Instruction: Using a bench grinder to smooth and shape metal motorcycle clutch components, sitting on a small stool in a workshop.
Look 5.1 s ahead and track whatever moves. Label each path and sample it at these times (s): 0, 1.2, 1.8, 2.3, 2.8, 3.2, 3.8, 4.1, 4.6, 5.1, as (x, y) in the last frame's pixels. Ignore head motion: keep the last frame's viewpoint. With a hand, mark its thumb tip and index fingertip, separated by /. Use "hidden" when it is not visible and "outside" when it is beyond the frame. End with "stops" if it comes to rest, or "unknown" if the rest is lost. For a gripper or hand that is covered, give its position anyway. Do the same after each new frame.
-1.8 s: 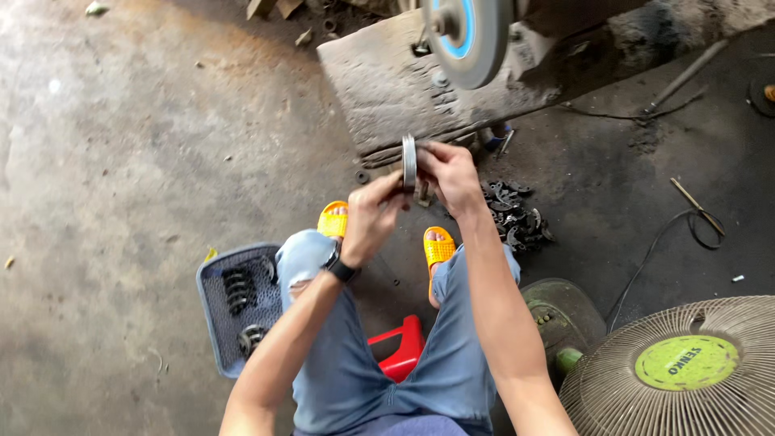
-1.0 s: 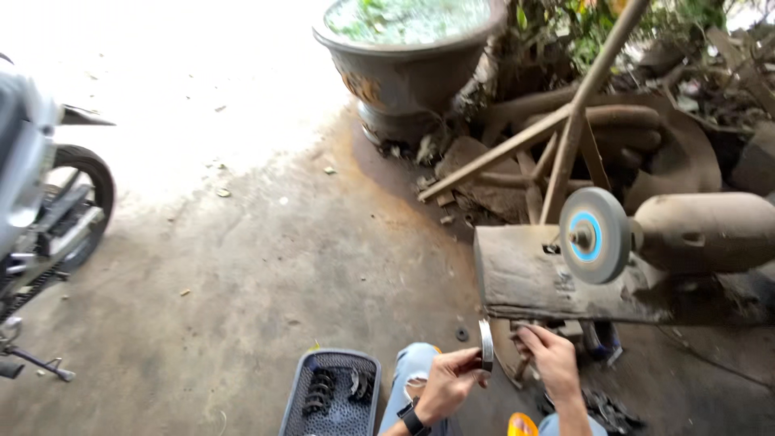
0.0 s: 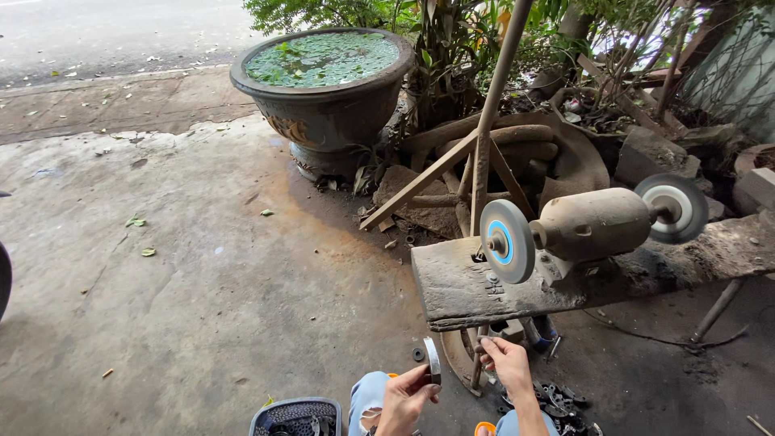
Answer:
curved metal clutch shoe: (432, 361) outside (315, 422) stops
left hand: (439, 393)/(441, 377) outside (326, 425)/(325, 420) (325, 430)/(321, 421) (324, 430)/(318, 424) (330, 423)/(322, 421) (327, 434)/(312, 420) outside/(312, 420) (317, 430)/(312, 411) (361, 339)/(360, 326)
right hand: (484, 347)/(478, 345) (497, 361)/(496, 363) (490, 367)/(491, 369) (483, 365)/(484, 366) (480, 365)/(483, 365) (477, 364)/(480, 364) (478, 365)/(479, 364) (478, 364)/(479, 362) (480, 362)/(480, 358) (598, 421)/(594, 419)

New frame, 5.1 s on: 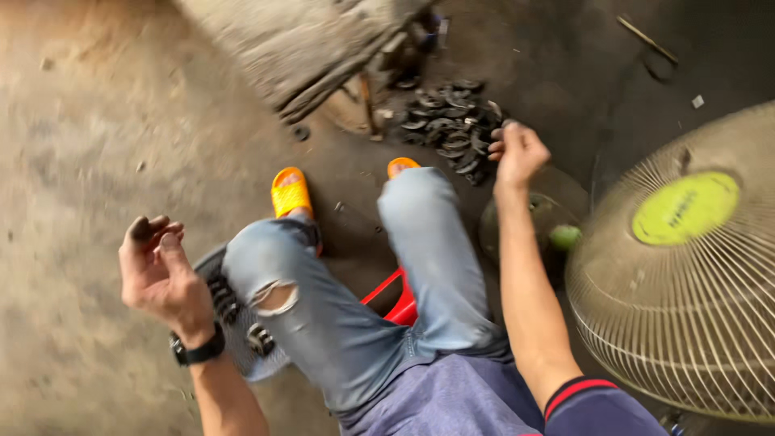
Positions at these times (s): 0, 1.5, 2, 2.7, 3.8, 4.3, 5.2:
curved metal clutch shoe: hidden (447, 88) (380, 27) outside outside outside outside
left hand: (169, 238)/(146, 226) (387, 146)/(382, 127) (367, 57)/(374, 57) outside outside (350, 1)/(351, 0) (314, 22)/(315, 20)
right hand: (512, 129)/(507, 128) (454, 102)/(455, 79) (389, 36)/(392, 24) outside outside outside (336, 1)/outside

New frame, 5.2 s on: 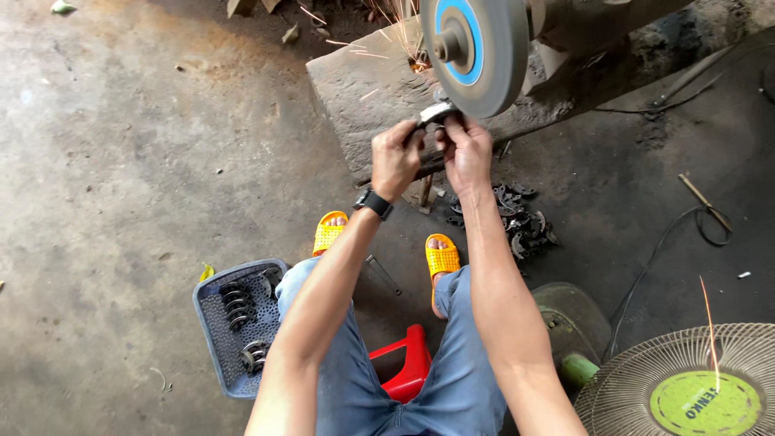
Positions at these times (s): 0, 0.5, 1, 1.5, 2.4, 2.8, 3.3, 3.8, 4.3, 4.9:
curved metal clutch shoe: (436, 114) (455, 120) (464, 115) (465, 117) (458, 114) (463, 115) (447, 119) (454, 114) (461, 117) (469, 120)
left hand: (425, 134)/(426, 134) (448, 135)/(448, 139) (458, 122)/(459, 125) (462, 125)/(461, 128) (450, 129)/(451, 126) (457, 123)/(458, 122) (430, 134)/(428, 128) (448, 123)/(448, 121) (456, 122)/(458, 122) (466, 127)/(467, 124)
right hand: (447, 122)/(447, 120) (473, 120)/(469, 116) (482, 117)/(481, 116) (484, 115)/(484, 113) (474, 120)/(471, 116) (482, 120)/(479, 118) (454, 129)/(452, 127) (469, 124)/(466, 122) (481, 121)/(482, 120) (490, 116)/(490, 116)

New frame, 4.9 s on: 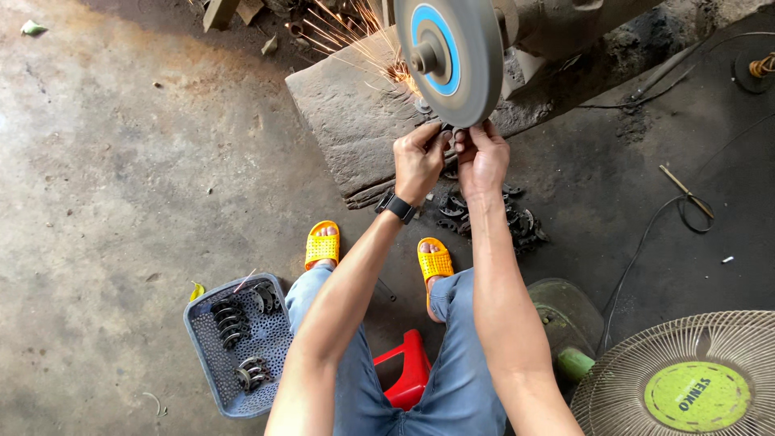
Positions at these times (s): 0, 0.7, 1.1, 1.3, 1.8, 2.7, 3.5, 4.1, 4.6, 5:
curved metal clutch shoe: (452, 127) (446, 133) (432, 129) (439, 129) (431, 125) (421, 123) (427, 127) (424, 123) (428, 121) (421, 122)
left hand: (449, 135)/(450, 132) (441, 149)/(443, 149) (427, 156)/(433, 158) (434, 150)/(441, 147) (428, 145)/(426, 151) (407, 151)/(407, 158) (413, 151)/(414, 153) (410, 146)/(412, 147) (411, 143)/(411, 142) (405, 142)/(405, 141)
right hand: (472, 122)/(472, 122) (462, 125)/(460, 125) (448, 126)/(441, 130) (459, 124)/(452, 128) (449, 124)/(446, 126) (430, 126)/(425, 127) (437, 132)/(432, 130) (435, 130)/(430, 128) (439, 129)/(434, 129) (431, 129)/(426, 132)

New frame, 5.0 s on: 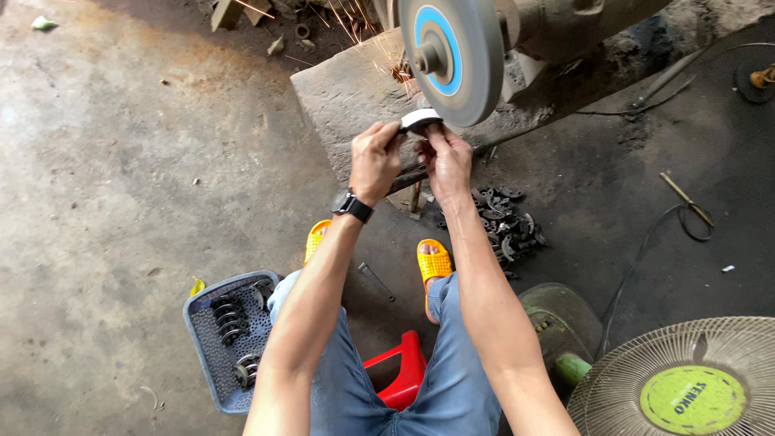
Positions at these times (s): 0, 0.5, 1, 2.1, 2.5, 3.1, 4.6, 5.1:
curved metal clutch shoe: (420, 120) (431, 124) (423, 119) (417, 117) (418, 118) (424, 119) (439, 125) (428, 126)
left hand: (405, 140)/(405, 138) (425, 145)/(424, 147) (414, 142)/(414, 144) (406, 141)/(407, 142) (401, 141)/(404, 142) (413, 138)/(413, 140) (439, 139)/(438, 136) (410, 143)/(412, 138)
right hand: (430, 128)/(426, 130) (446, 127)/(442, 125) (435, 120)/(430, 122) (430, 121)/(424, 122) (428, 124)/(422, 125) (438, 124)/(432, 126) (457, 120)/(454, 127) (432, 135)/(430, 133)

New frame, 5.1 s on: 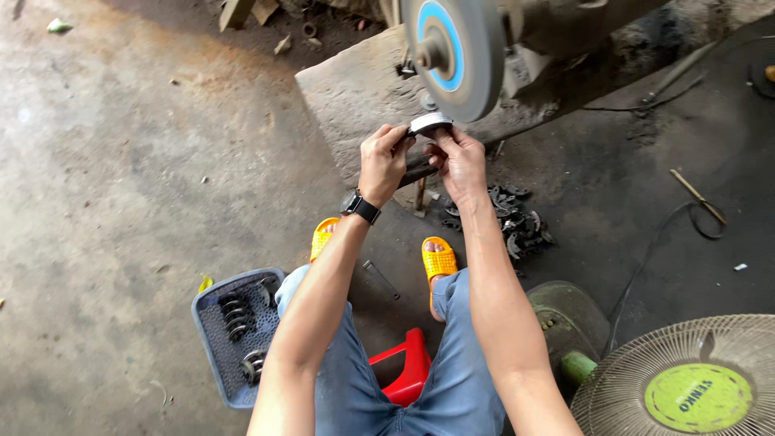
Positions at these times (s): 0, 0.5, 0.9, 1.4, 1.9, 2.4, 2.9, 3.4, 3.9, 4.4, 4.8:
curved metal clutch shoe: (430, 122) (433, 114) (428, 115) (431, 120) (435, 118) (415, 122) (445, 127) (441, 124) (434, 130) (467, 126) (441, 127)
left hand: (411, 139)/(414, 135) (423, 128)/(425, 128) (422, 130)/(420, 130) (418, 140)/(417, 135) (426, 131)/(427, 130) (398, 139)/(399, 133) (442, 138)/(442, 143) (437, 136)/(438, 140) (417, 148)/(419, 145) (451, 130)/(455, 131) (431, 145)/(436, 144)
right hand: (435, 131)/(432, 129) (445, 123)/(444, 120) (441, 119)/(438, 120) (440, 128)/(437, 124) (450, 122)/(446, 124) (421, 130)/(421, 126) (464, 119)/(461, 116) (459, 117)/(457, 117) (443, 139)/(439, 136) (477, 132)/(468, 136) (458, 127)/(450, 131)

